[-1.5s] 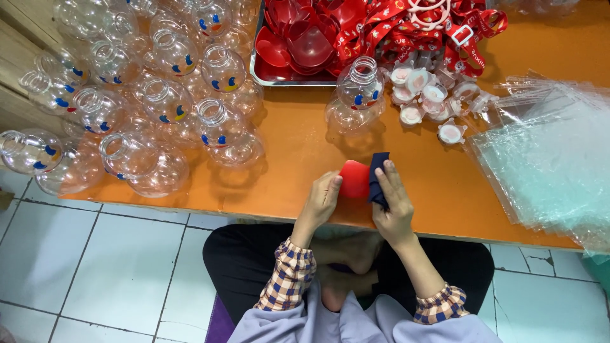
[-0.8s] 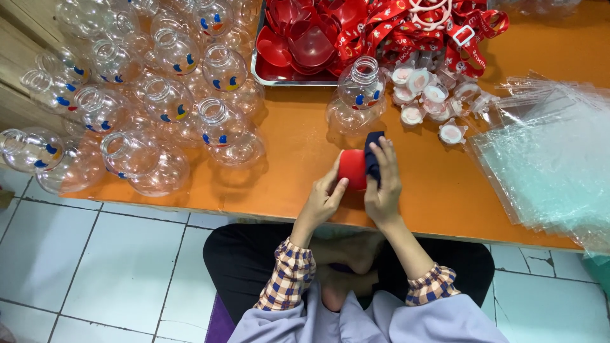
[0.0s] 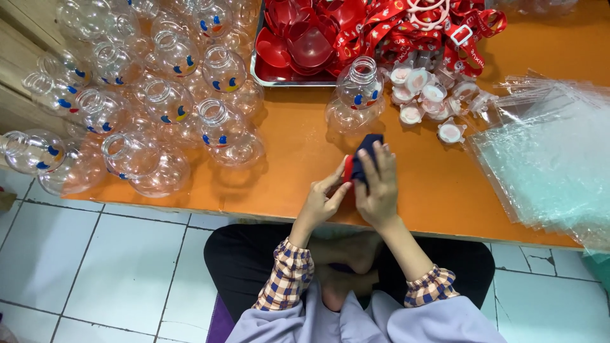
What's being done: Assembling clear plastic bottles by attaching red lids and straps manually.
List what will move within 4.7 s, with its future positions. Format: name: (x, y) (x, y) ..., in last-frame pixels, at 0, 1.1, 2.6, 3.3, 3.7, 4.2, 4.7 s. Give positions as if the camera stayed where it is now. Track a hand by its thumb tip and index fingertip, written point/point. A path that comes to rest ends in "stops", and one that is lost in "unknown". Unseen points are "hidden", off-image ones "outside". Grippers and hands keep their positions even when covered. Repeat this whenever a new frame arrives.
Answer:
red curved plastic cover: (350, 169) (357, 169) (359, 171) (360, 178) stops
navy blue cloth: (366, 155) (374, 152) (380, 153) (383, 154) (387, 159) (381, 160) (385, 155)
right hand: (359, 175)/(361, 152) (374, 164)/(369, 146) (382, 165)/(383, 139) (388, 162)/(379, 145) (394, 165)/(389, 147) (377, 179)/(375, 155) (386, 170)/(384, 149)

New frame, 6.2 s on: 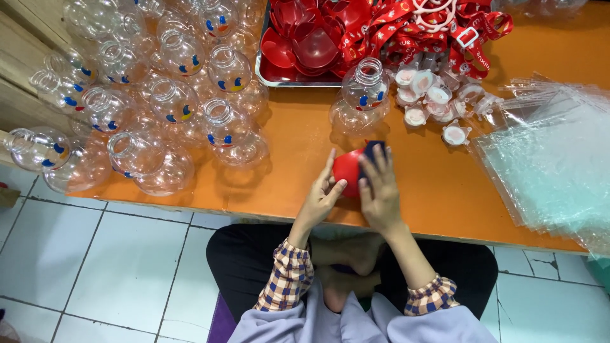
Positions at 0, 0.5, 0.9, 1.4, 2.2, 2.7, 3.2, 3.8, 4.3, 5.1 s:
red curved plastic cover: (349, 171) (351, 171) (364, 158) (366, 158) (344, 168) (346, 169) (342, 167) (343, 163) (347, 168) (356, 172)
navy blue cloth: (374, 155) (371, 151) (349, 172) (346, 168) (359, 160) (366, 161) (365, 162) (366, 164) (376, 160) (389, 156)
left hand: (340, 182)/(331, 153) (351, 192)/(339, 153) (345, 194)/(336, 149) (343, 195)/(333, 155) (335, 181)/(331, 160) (335, 180)/(333, 158) (329, 177)/(329, 157) (323, 173)/(326, 154) (330, 177)/(329, 153) (336, 180)/(336, 154)
right hand: (364, 178)/(360, 157) (369, 163)/(360, 148) (344, 190)/(334, 182) (342, 189)/(330, 177) (354, 180)/(346, 162) (362, 177)/(356, 156) (359, 179)/(357, 158) (358, 183)/(355, 165) (368, 179)/(365, 160) (389, 174)/(384, 153)

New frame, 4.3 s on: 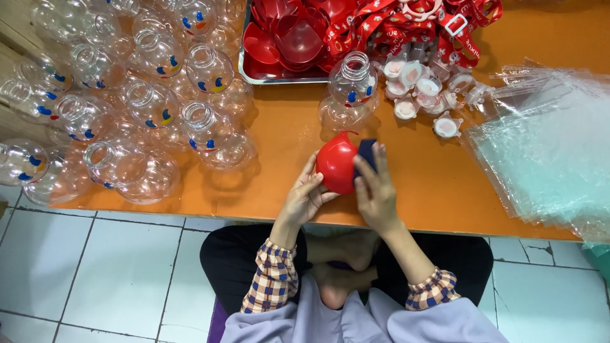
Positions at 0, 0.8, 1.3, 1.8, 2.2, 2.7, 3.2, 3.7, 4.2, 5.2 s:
red curved plastic cover: (337, 165) (347, 169) (353, 175) (338, 167) (354, 158) (346, 177) (343, 178) (352, 170) (335, 171) (342, 162)
navy blue cloth: (366, 157) (381, 152) (379, 159) (350, 157) (337, 173) (348, 141) (350, 143) (384, 139) (352, 151) (411, 142)
left hand: (320, 175)/(318, 150) (326, 179)/(325, 151) (329, 180)/(332, 152) (332, 178)/(329, 151) (327, 181)/(323, 152) (336, 182)/(333, 152) (336, 182)/(336, 155) (335, 179)/(333, 151) (328, 179)/(324, 152) (319, 174)/(315, 147)
right hand: (359, 177)/(355, 157) (380, 171)/(374, 149) (392, 158)/(380, 144) (337, 179)/(333, 160) (327, 195)/(313, 179) (353, 145)/(338, 136) (349, 159)/(340, 146) (396, 152)/(384, 137) (344, 174)/(338, 155) (386, 160)/(388, 143)

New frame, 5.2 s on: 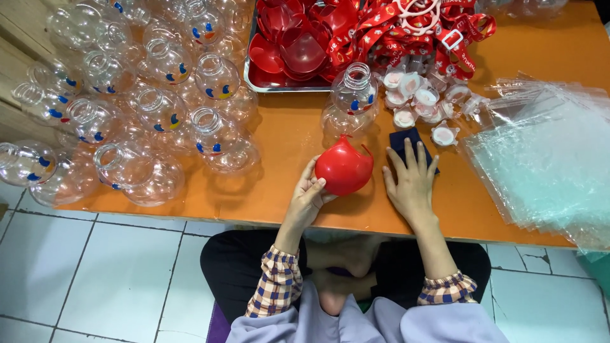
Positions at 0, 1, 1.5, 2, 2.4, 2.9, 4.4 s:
red curved plastic cover: (343, 168) (348, 172) (369, 165) (433, 118) (418, 112) (395, 83) (362, 108)
navy blue cloth: (410, 149) (432, 158) stops
clear snowman-shaped bottle: (351, 104) (351, 104) (351, 104) (355, 103) (359, 120) (360, 136) (369, 142)
left hand: (322, 179)/(317, 152) (322, 177)/(323, 158) (345, 169)/(343, 151) (370, 140)/(329, 96) (368, 159)/(337, 109) (365, 166)/(344, 116) (372, 166)/(360, 116)
right hand: (386, 166)/(388, 150) (361, 169)/(342, 139) (373, 163)/(362, 139) (434, 115)/(430, 126) (435, 123)/(435, 129) (421, 93)/(419, 96) (390, 108)/(384, 94)

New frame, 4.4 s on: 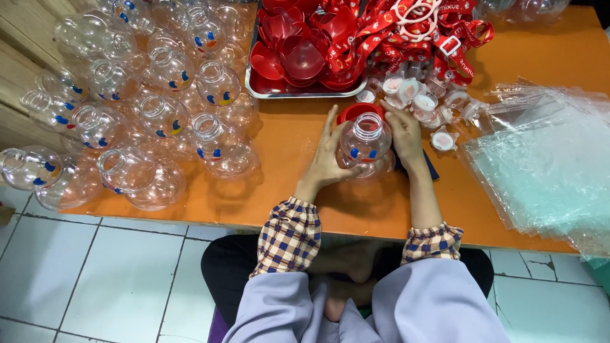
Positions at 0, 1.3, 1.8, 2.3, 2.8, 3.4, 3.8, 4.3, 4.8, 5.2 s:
red curved plastic cover: (360, 112) (357, 115) (358, 116) (354, 117) (355, 116) (354, 118) (352, 116) (350, 114) stops
clear snowman-shaped bottle: (366, 147) (364, 146) (363, 148) (362, 149) (362, 144) (360, 142) (360, 138) (359, 135) stops
left hand: (369, 170)/(358, 121) (372, 171)/(352, 129) (372, 173)/(353, 130) (369, 173)/(349, 122) (369, 170)/(348, 131) (368, 167)/(344, 134) (368, 164)/(344, 134) (367, 160)/(343, 135) (366, 158)/(340, 135) (364, 159)/(337, 136)
right hand: (387, 112)/(382, 99) (380, 120)/(371, 116) (385, 126)/(374, 122) (374, 118)/(370, 116) (374, 114)/(366, 100) (381, 118)/(369, 107) (375, 115)/(368, 105) (367, 113)/(366, 104) (368, 110)/(365, 103) (373, 110)/(366, 106)

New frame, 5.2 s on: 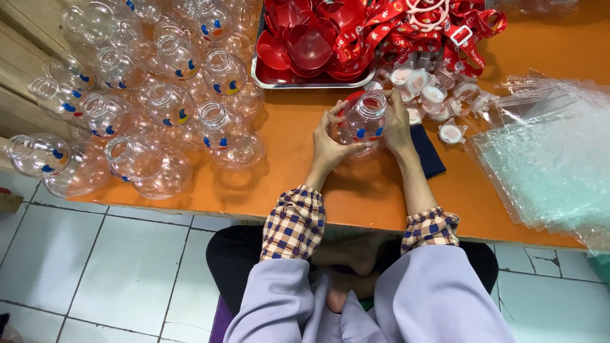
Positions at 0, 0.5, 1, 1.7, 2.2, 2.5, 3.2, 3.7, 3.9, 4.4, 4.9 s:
red curved plastic cover: (354, 103) (352, 120) (353, 123) (358, 125) (359, 124) (357, 124) (348, 124) stops
clear snowman-shaped bottle: (363, 122) (359, 114) (359, 116) (365, 118) (367, 118) (364, 118) (357, 126) (348, 132) (348, 133) (361, 125) (354, 128)
clear and white bottle cap: (433, 94) (433, 94) (433, 94) (433, 94) (438, 106) (405, 91) (367, 92) (362, 89) (359, 88) (368, 91) (365, 89)
left hand: (371, 149)/(344, 125) (370, 139)/(340, 106) (369, 140)/(343, 111) (368, 141)/(349, 106) (375, 153)/(345, 99) (373, 152)/(349, 105) stops
right hand: (381, 100)/(374, 95) (390, 105)/(381, 103) (390, 109)/(380, 109) (422, 107)/(453, 82) (441, 115)/(453, 111) (395, 106)/(421, 82) (357, 97)/(357, 82) (346, 93)/(374, 79) (345, 96)/(367, 72) (346, 103)/(381, 88) (351, 84)/(388, 100)

